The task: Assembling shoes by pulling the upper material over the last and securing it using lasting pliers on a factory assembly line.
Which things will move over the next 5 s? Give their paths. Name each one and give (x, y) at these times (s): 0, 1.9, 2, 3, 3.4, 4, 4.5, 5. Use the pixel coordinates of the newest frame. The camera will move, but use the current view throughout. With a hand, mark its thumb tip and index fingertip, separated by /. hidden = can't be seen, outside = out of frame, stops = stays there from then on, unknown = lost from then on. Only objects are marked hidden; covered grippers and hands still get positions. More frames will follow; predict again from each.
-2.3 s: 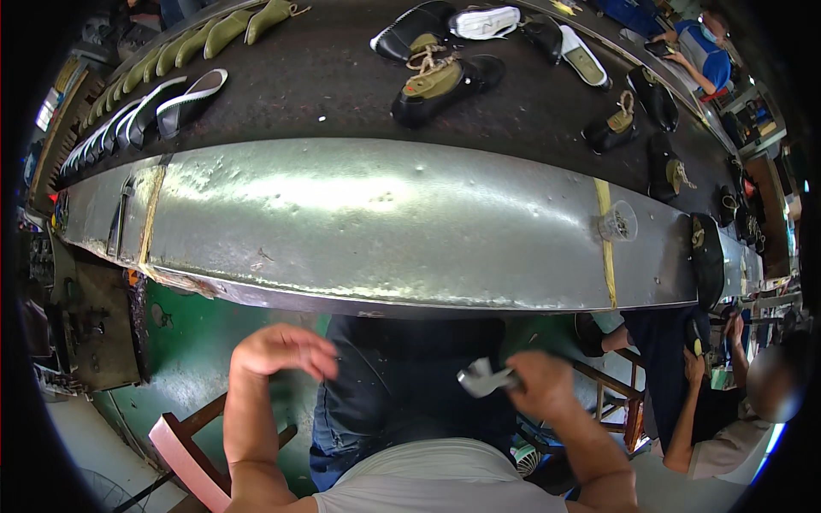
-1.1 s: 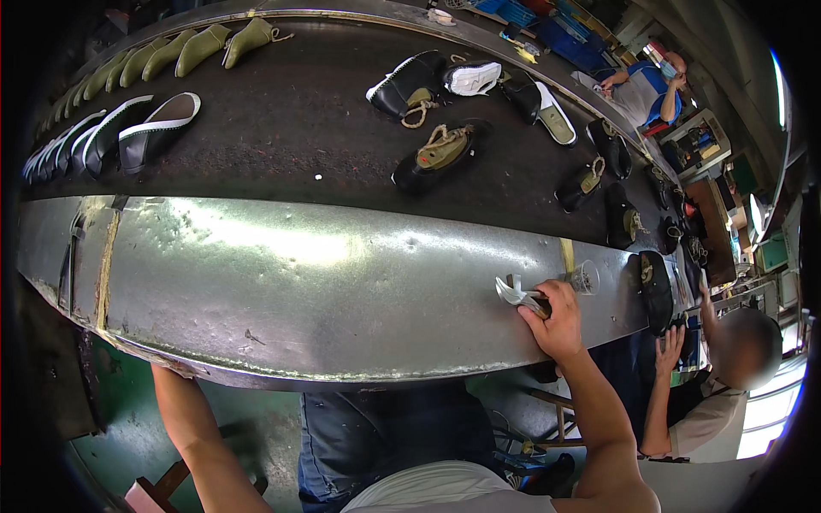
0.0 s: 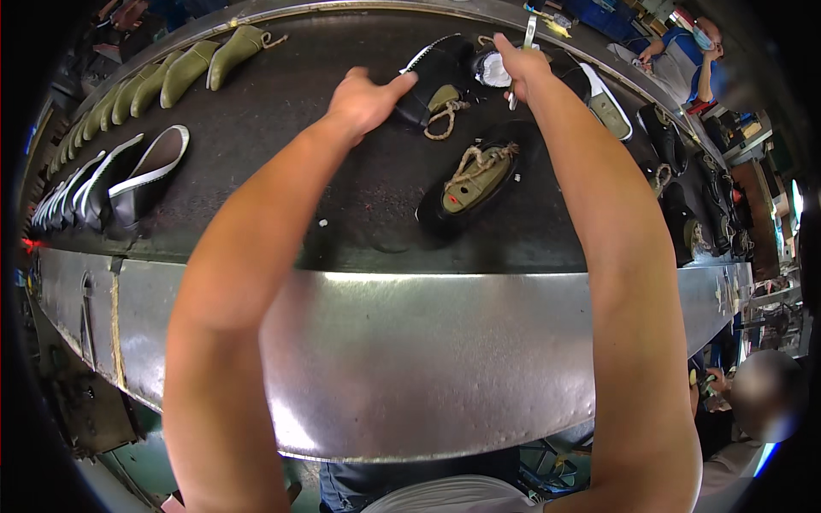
metal lasting pliers: (523, 54) (520, 497) (518, 500) (466, 501) outside (510, 494) (484, 475) outside
black shoe on last with white insole: (498, 69) outside outside outside outside outside outside (461, 508)
black shoe on last with white insole: (432, 81) (283, 502) stops
left hand: (413, 77)/(359, 74) (466, 476)/(450, 440) (467, 485)/(449, 446) (439, 503)/(436, 479) outside outside/(452, 512) (433, 507)/(443, 484) outside/(421, 481)
right hand: (489, 39)/(502, 60) outside/(505, 497) outside/(502, 501) outside/(483, 504) outside outside/(489, 497) (469, 499)/(480, 478) outside/(488, 508)

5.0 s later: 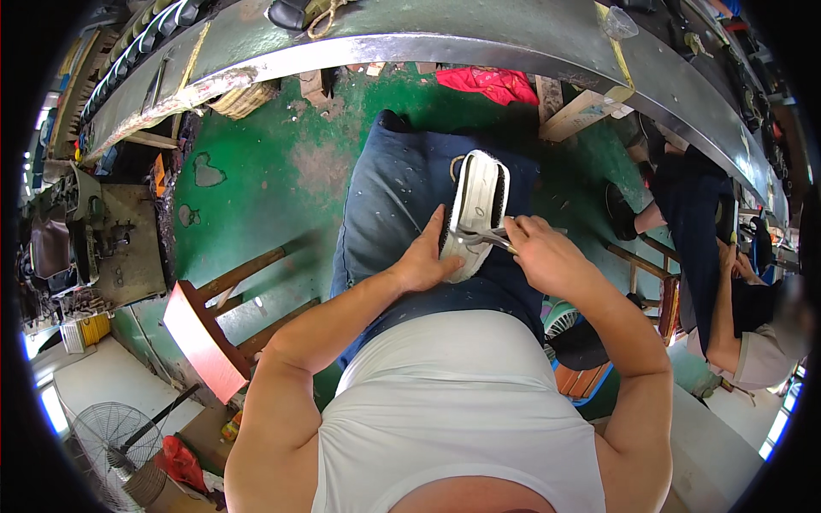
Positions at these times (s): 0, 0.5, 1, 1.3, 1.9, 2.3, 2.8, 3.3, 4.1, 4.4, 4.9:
metal lasting pliers: (495, 239) (462, 246) (479, 206) (494, 204) (522, 199) (538, 207) (511, 222) (503, 218) (494, 218) (510, 173) (491, 187)
black shoe on last with white insole: (475, 214) (454, 205) (458, 202) (462, 201) (456, 204) (457, 155) (457, 216) (475, 219) (464, 211) (470, 212) (463, 218)
left hand: (452, 262)/(437, 206) (416, 204)/(424, 202) (436, 210)/(430, 188) (451, 220)/(452, 186) (447, 254)/(428, 196) (470, 146)/(463, 79) (443, 212)/(440, 201) (458, 207)/(457, 205) (458, 189)/(450, 177) (463, 192)/(448, 180) (466, 199)/(450, 189)
right hand: (515, 253)/(506, 223) (475, 267)/(479, 255) (495, 226)/(497, 208) (508, 231)/(514, 226) (512, 227)/(511, 221) (523, 235)/(523, 220) (522, 257)/(520, 241) (513, 241)/(517, 247) (508, 239)/(494, 248) (517, 190)/(509, 206) (501, 205)/(517, 214)

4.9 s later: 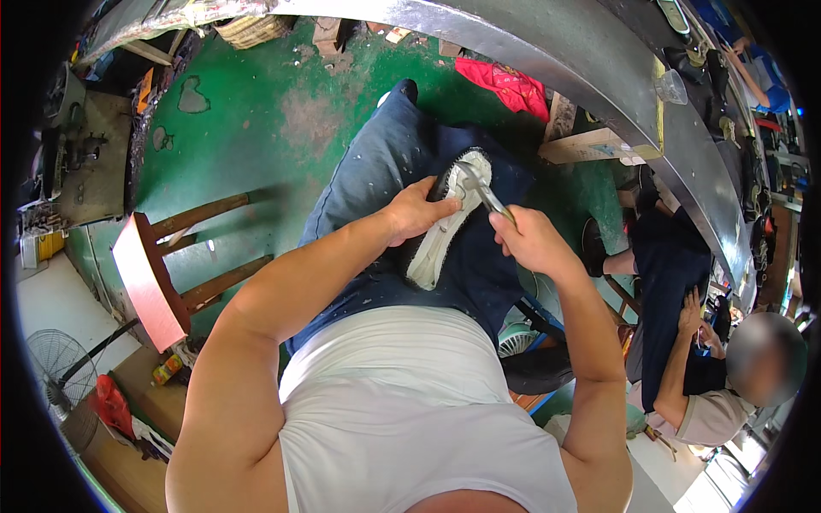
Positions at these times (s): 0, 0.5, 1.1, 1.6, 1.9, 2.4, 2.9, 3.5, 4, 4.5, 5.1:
metal lasting pliers: (489, 198) (493, 277) (460, 268) (472, 280) (506, 244) (494, 247) (494, 236) (497, 237) (499, 237) (514, 250) (516, 251)
black shoe on last with white insole: (448, 218) (435, 210) (447, 214) (458, 222) (452, 209) (436, 202) outside outside outside outside hidden
black shoe on last with white insole: outside outside outside outside outside outside outside outside outside outside (459, 216)
left hand: (458, 201)/(442, 183) (448, 195)/(434, 179) (459, 204)/(430, 173) (450, 242)/(436, 189) (438, 245)/(424, 182) (451, 172)/(445, 174) unknown
right hand: (494, 219)/(506, 232) (496, 300)/(505, 296) (474, 292)/(485, 261) (481, 303)/(490, 299) (502, 278)/(501, 290) (496, 261)/(480, 269) (504, 244)/(482, 256) (510, 240)/(485, 255) (506, 242)/(483, 254) (506, 259)/(494, 261) (506, 258)/(493, 261)

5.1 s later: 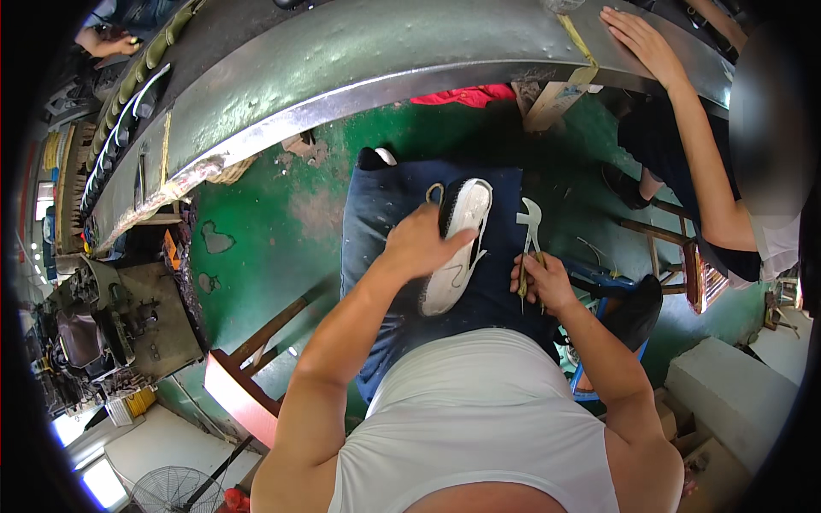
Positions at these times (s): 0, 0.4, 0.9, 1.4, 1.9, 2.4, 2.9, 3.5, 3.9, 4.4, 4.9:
metal lasting pliers: (531, 244) (499, 260) (446, 248) (441, 217) (456, 213) (476, 206) (468, 204) (474, 209) (471, 241) (528, 254) (473, 190)
black shoe on last with white insole: (455, 246) (427, 246) (418, 257) (422, 245) (434, 242) (446, 242) (441, 243) (443, 243) (438, 256) (405, 247) (444, 248)
left hand: (469, 231)/(435, 199) (426, 208)/(416, 174) (401, 223)/(394, 193) (389, 208)/(382, 180) (403, 227)/(394, 174) (416, 210)/(410, 176) (417, 190)/(427, 175) (433, 185)/(437, 167) (421, 221)/(428, 187) (421, 290)/(335, 227) (445, 219)/(435, 197)
right hand: (524, 255)/(516, 263) (505, 297)/(501, 279) (458, 276)/(451, 276) (445, 239)/(449, 226) (464, 242)/(468, 235) (484, 232)/(489, 235) (478, 220)/(476, 230) (478, 233)/(481, 229) (487, 270)/(490, 250) (516, 295)/(507, 275) (452, 251)/(470, 210)

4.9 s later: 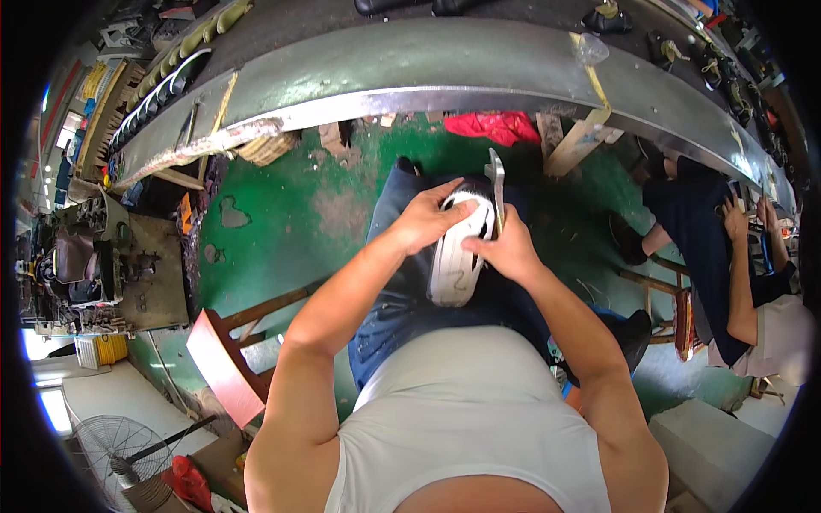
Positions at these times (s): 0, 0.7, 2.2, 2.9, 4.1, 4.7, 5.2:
metal lasting pliers: (498, 196) (511, 266) (501, 234) (486, 227) (534, 224) (504, 240) (484, 242)
black shoe on last with white insole: (460, 246) (472, 245) (468, 237) (467, 241) (468, 242) (481, 238) (465, 250)
left hand: (472, 211)/(465, 195) (465, 278)/(448, 236) (459, 240)/(459, 209) (461, 282)/(438, 235) (457, 239)/(447, 205) (472, 235)/(461, 245) (445, 223)/(457, 224)
right hand: (470, 244)/(491, 215) (525, 286)/(522, 265) (510, 252)/(513, 243) (495, 250)/(498, 247) (525, 249)/(520, 248) (518, 263)/(521, 266) (500, 259)/(508, 259)

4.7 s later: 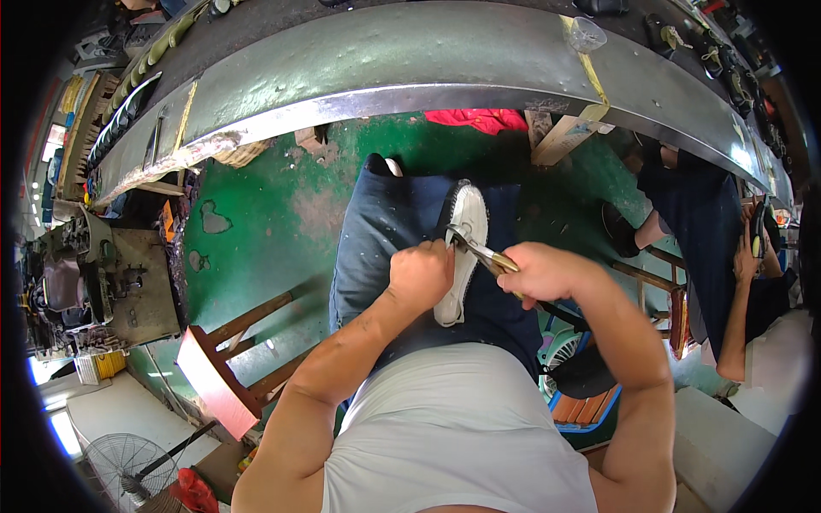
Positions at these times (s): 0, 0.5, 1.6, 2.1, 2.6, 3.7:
metal lasting pliers: (485, 254) (464, 255) (469, 213) (472, 281) (491, 284) (508, 266)
black shoe on last with white insole: (459, 251) (445, 261) (452, 257) (450, 255) (457, 255) (432, 238)
left hand: (449, 249)/(438, 260) (421, 234)/(435, 231) (459, 236)/(429, 229) (460, 232)/(444, 228) (453, 272)/(429, 227) (453, 268)/(408, 216)
right hand: (500, 280)/(504, 281) (482, 274)/(490, 272) (482, 227)/(498, 234) (505, 296)/(494, 271) (512, 300)/(515, 295) (518, 278)/(505, 291)

